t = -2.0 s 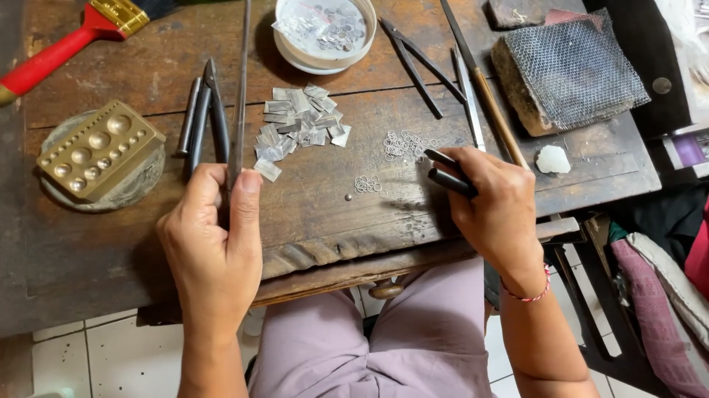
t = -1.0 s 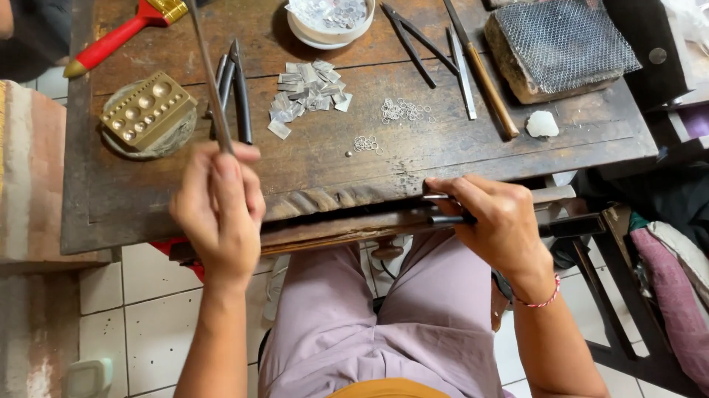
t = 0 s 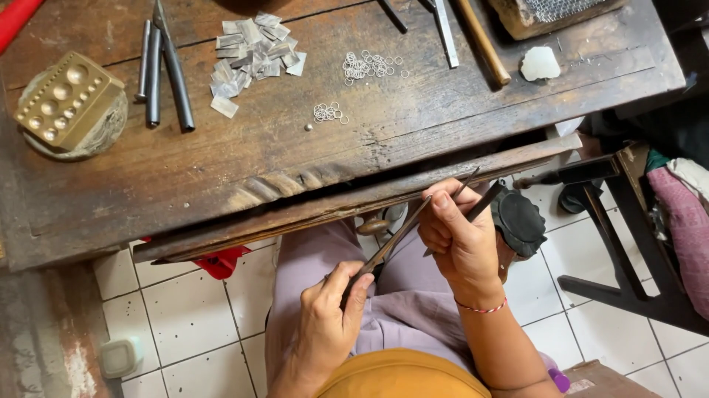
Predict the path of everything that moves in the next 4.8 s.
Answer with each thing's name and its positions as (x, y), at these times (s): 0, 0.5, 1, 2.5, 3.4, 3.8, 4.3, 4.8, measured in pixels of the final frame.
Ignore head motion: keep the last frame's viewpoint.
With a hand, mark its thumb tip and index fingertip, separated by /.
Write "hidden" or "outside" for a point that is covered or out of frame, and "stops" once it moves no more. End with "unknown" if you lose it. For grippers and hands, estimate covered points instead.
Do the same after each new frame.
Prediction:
tapered metal mandrel rod: (401, 231) (379, 240) (377, 234) (341, 251) (345, 247) (336, 244) stops
black-handled pliers: (463, 217) (416, 237) (414, 240) (388, 225) (369, 229) (358, 219) (392, 209) (368, 219)
small silver ring: (429, 198) (379, 239) (376, 235) (346, 231) (340, 228) (338, 227) (344, 219) (340, 224)
left hand: (366, 280)/(365, 273) (367, 272)/(369, 273) (368, 267)/(367, 264) (335, 258)/(349, 233) (351, 259)/(347, 227) (335, 251)/(342, 237) (341, 249)/(344, 212) (342, 251)/(340, 233)
right hand: (438, 196)/(427, 199) (384, 242)/(380, 239) (382, 234)/(367, 238) (381, 231)/(380, 185) (365, 236)/(344, 186) (353, 237)/(326, 184) (381, 221)/(380, 171) (363, 225)/(320, 186)

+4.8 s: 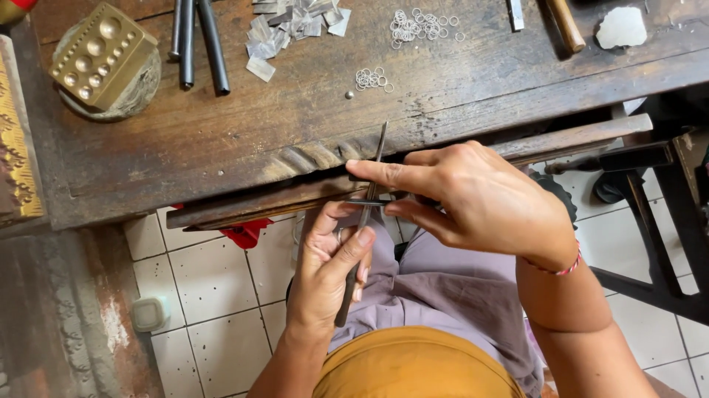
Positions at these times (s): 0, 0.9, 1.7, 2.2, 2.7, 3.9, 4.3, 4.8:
black-handled pliers: (399, 199) (412, 215) (397, 214) (396, 209) (380, 206) (384, 216) (375, 221) (386, 223)
left hand: (368, 231)/(366, 211) (355, 228)/(370, 204) (358, 231)/(370, 212) (378, 242)/(372, 213) (362, 238)/(369, 220) (377, 240)/(365, 208) (383, 243)/(368, 214) (363, 237)/(365, 217)
right hand: (393, 205)/(349, 161) (406, 219)/(421, 191) (394, 219)/(402, 195) (402, 222)/(378, 168) (383, 219)/(345, 168) (388, 225)/(364, 186) (387, 229)/(353, 194) (398, 231)/(379, 207)

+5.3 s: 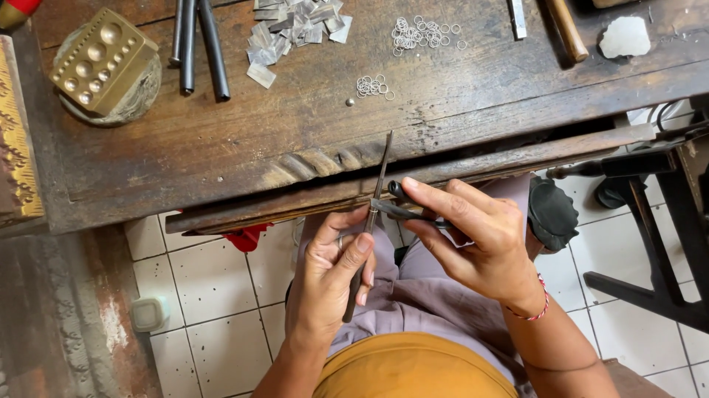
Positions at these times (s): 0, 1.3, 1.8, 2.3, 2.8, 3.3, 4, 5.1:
black-handled pliers: (414, 210) (403, 218) (399, 217) (392, 218) (393, 219) (416, 213) (427, 214) (430, 215)
left hand: (366, 240)/(369, 213) (374, 245)/(372, 216) (385, 246)/(372, 211) (379, 247)/(372, 211) (371, 245)/(375, 209) (359, 238)/(372, 201) (365, 249)/(371, 212) (359, 240)/(373, 214)
right hand: (408, 220)/(410, 179) (398, 229)/(396, 185) (398, 223)/(387, 187) (393, 227)/(382, 193) (394, 226)/(383, 191) (407, 219)/(410, 178) (415, 217)/(430, 181) (415, 219)/(427, 178)

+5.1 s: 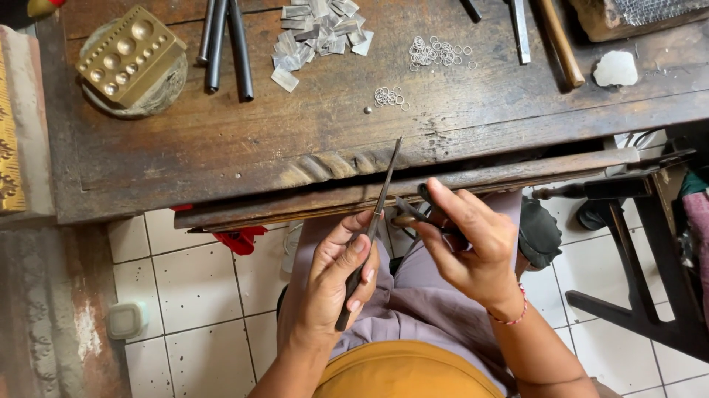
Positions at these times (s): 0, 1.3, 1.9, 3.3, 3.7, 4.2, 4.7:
black-handled pliers: (434, 218) (432, 217) (433, 221) (440, 226) (408, 230) (407, 228) (422, 231)
left hand: (363, 241)/(377, 217) (372, 249)/(375, 210) (366, 244)/(381, 215) (372, 256)/(381, 218) (387, 255)/(372, 216) (381, 253)/(379, 212) (383, 262)/(380, 220)
right hand: (419, 222)/(433, 183) (419, 224)/(433, 184) (417, 226)/(432, 185) (426, 231)/(450, 196) (413, 239)/(400, 206) (405, 235)/(403, 206) (412, 238)/(439, 208)

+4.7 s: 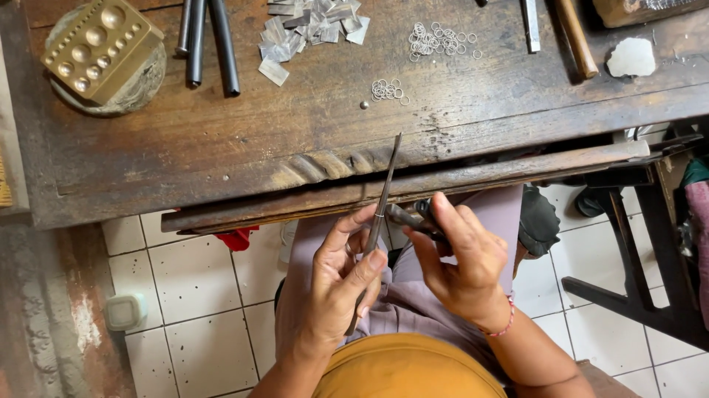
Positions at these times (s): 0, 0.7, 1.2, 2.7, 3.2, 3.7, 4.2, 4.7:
tapered metal mandrel rod: (374, 231) (376, 230) (373, 231) (402, 264) (415, 257) (409, 262) (324, 210) (97, 98)
black-handled pliers: (422, 222) (410, 226) (403, 223) (443, 240) (461, 237) (472, 226) (437, 140) (542, 109)
left hand: (381, 255)/(378, 211) (366, 249)/(376, 222) (364, 244)/(372, 214) (406, 280)/(410, 249) (418, 277)/(422, 242) (413, 281)/(409, 243) (329, 249)/(301, 226) (138, 131)/(91, 103)
right hand: (411, 229)/(440, 199) (395, 229)/(416, 202) (396, 225)/(408, 200) (412, 250)/(410, 249) (428, 241)/(425, 244) (434, 234)/(426, 230) (453, 144)/(413, 95) (525, 80)/(523, 73)

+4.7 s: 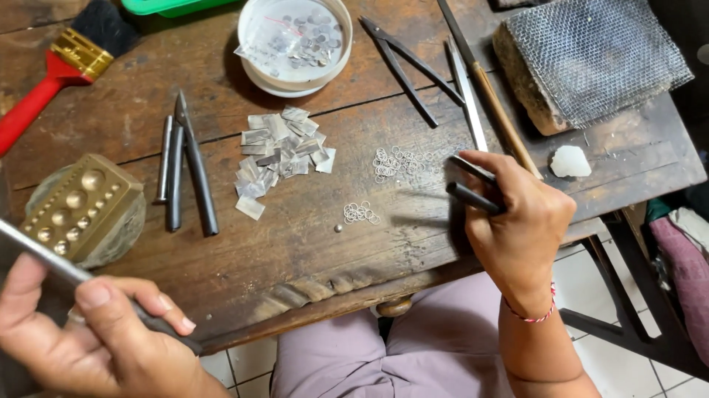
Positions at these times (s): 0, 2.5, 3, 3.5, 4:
tapered metal mandrel rod: (44, 256) hidden (378, 380) (399, 375) (420, 353)
black-handled pliers: (483, 190) (436, 270) (485, 262) (500, 324) (499, 337)
small silver ring: hidden hidden hidden (435, 305) (449, 330)
left hand: (87, 283)/(39, 259) (128, 273)/(121, 287) (377, 395)/(364, 388) outside outside
right hand: (464, 165)/(462, 158) (415, 251)/(407, 251) (464, 238)/(458, 241) (453, 306)/(442, 305) (459, 322)/(444, 326)

